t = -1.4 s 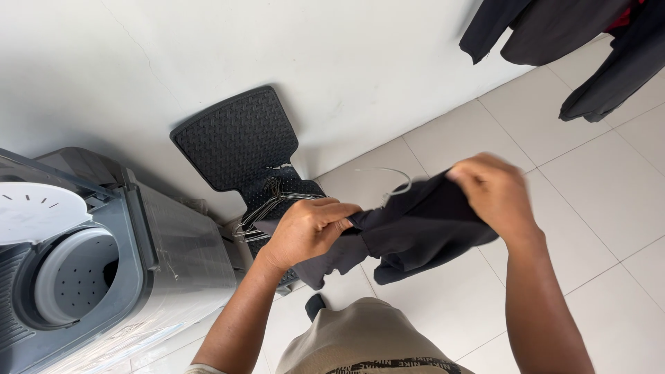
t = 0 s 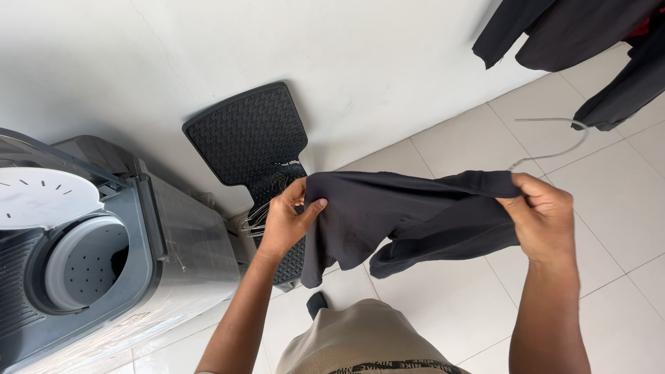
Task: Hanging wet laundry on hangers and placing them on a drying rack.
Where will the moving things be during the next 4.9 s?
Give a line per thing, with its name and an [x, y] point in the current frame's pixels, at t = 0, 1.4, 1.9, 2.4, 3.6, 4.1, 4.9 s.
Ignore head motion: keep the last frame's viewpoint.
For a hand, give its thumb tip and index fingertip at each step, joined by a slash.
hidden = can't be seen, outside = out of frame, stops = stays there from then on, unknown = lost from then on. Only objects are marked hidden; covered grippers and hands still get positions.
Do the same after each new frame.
dark navy shorts: [400, 216] [407, 245] [408, 227] [419, 225] [430, 235] [462, 240] [554, 184]
wire hanger: [519, 163] [459, 196] [425, 167] [442, 167] [438, 181] [468, 185] [583, 120]
left hand: [328, 202]/[320, 180] [410, 222]/[409, 215] [391, 196]/[388, 190] [393, 191]/[394, 176] [414, 204]/[417, 195] [448, 205]/[450, 197] [553, 138]/[551, 124]
right hand: [496, 186]/[494, 182] [452, 214]/[448, 212] [472, 215]/[471, 207] [490, 214]/[488, 213] [513, 235]/[508, 227] [539, 243]/[534, 241] [647, 203]/[644, 200]

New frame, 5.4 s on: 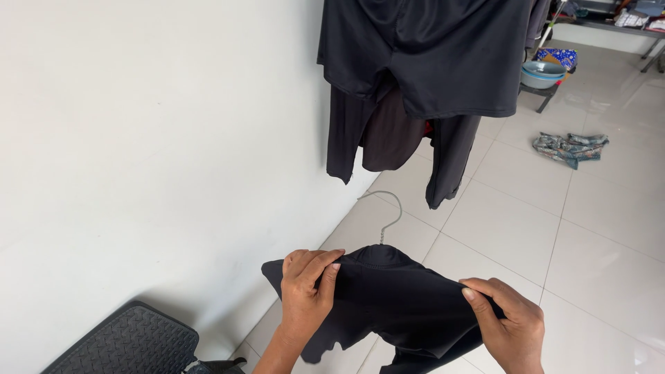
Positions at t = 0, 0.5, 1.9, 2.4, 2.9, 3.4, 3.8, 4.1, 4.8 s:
dark navy shorts: [384, 301] [386, 266] [368, 114] [356, 66] [358, 30] outside outside outside outside
wire hanger: [382, 234] [385, 183] [354, 25] outside outside outside outside outside outside
left hand: [338, 260]/[342, 254] [348, 209]/[351, 205] [342, 66]/[331, 43] [329, 17]/outside outside outside outside outside outside
right hand: [467, 287]/[466, 282] [458, 226]/[457, 222] [420, 55]/[423, 50] outside outside outside outside outside outside

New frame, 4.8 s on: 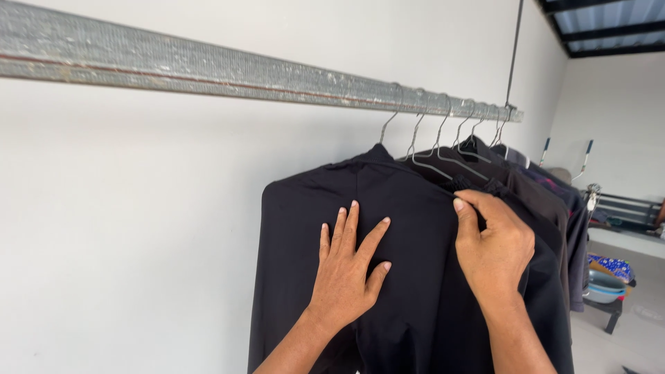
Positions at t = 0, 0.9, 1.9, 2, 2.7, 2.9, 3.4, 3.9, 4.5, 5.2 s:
dark navy shorts: [379, 265] [372, 337] [372, 337] [372, 337] [372, 337] [372, 337] [372, 337] [372, 337] [372, 337] hidden
wire hanger: [383, 131] [364, 172] hidden hidden hidden hidden hidden hidden hidden hidden
left hand: [387, 264]/[385, 222] outside unknown
right hand: [461, 198]/[462, 193] outside/[391, 358] unknown

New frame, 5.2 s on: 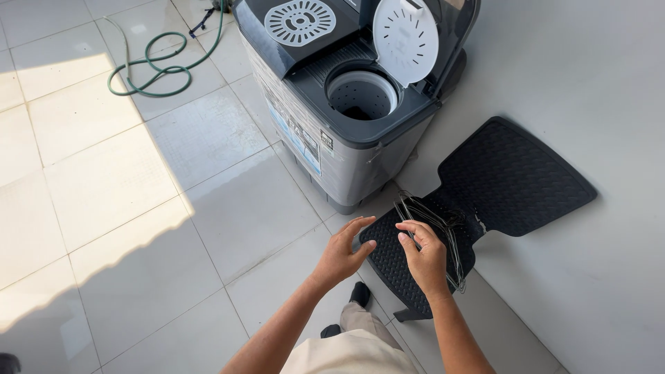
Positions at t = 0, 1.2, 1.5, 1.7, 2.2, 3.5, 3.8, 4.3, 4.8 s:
black pants with elastic waistband: hidden [365, 111] [365, 111] [365, 111] [365, 111] [365, 111] [361, 120] [364, 106] [373, 17]
left hand: [374, 243]/[372, 219] [362, 87]/[360, 75] [363, 60]/[364, 54] [361, 48]/[366, 49] [361, 33]/[371, 51] [363, 43]/[371, 63] [360, 42]/[369, 63] [360, 39]/[369, 61] [368, 58]/[378, 59]
right hand: [402, 234]/[397, 226] [385, 88]/[389, 84] [399, 65]/[404, 73] [402, 59]/[407, 72] [405, 61]/[405, 75] [361, 132]/[361, 126] [362, 143]/[363, 143] [364, 131]/[363, 132] [380, 67]/[381, 66]

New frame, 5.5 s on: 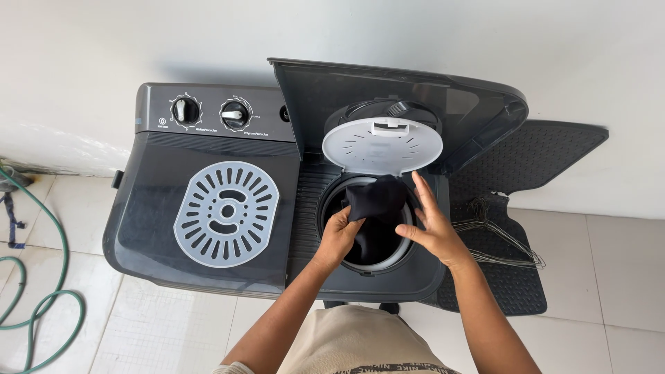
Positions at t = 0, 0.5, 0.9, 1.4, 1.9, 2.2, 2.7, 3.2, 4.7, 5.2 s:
black pants with elastic waistband: [376, 213] [394, 214] [425, 213] [422, 218] [427, 219] [422, 213] [418, 200] [415, 206] [416, 219] [424, 212]
left hand: [364, 213]/[372, 213] [386, 216]/[392, 216] [390, 228]/[375, 203] [358, 215]/[363, 212] [394, 214]/[392, 199] [405, 221]/[393, 197] [402, 201]/[396, 182] [381, 207]/[369, 182] [387, 197]/[393, 186] [394, 227]/[387, 181]
right hand: [396, 223]/[410, 178] [404, 217]/[391, 210] [448, 214]/[425, 202] [459, 208]/[434, 201] [432, 217]/[416, 214] [423, 219]/[417, 221] [408, 239]/[421, 194] [423, 217]/[419, 199] [424, 218]/[426, 188] [437, 208]/[432, 193]

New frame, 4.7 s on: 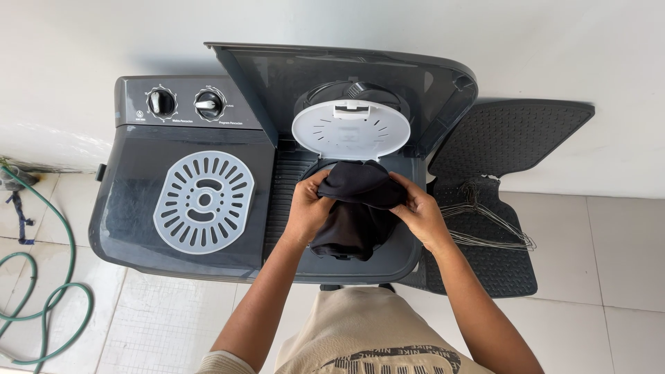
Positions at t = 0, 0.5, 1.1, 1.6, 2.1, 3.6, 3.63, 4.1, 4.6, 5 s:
black pants with elastic waistband: [356, 208] [363, 201] [359, 221] [355, 218] [353, 216] [361, 214] [360, 215] [388, 220] [452, 246] [545, 310]
left hand: [344, 187]/[350, 175] [353, 216]/[346, 171] [357, 198]/[372, 183] [354, 193]/[359, 185] [333, 185]/[336, 178] [333, 204]/[327, 189] [333, 204]/[327, 187] [347, 203]/[350, 180] [408, 223]/[416, 205] [522, 291]/[542, 272]
right hand: [387, 207]/[390, 177] [398, 196]/[393, 181] [385, 222]/[372, 209] [383, 231]/[378, 195] [391, 227]/[395, 208] [413, 202]/[417, 195] [414, 203]/[418, 196] [445, 229]/[457, 218] [527, 259]/[545, 251] outside

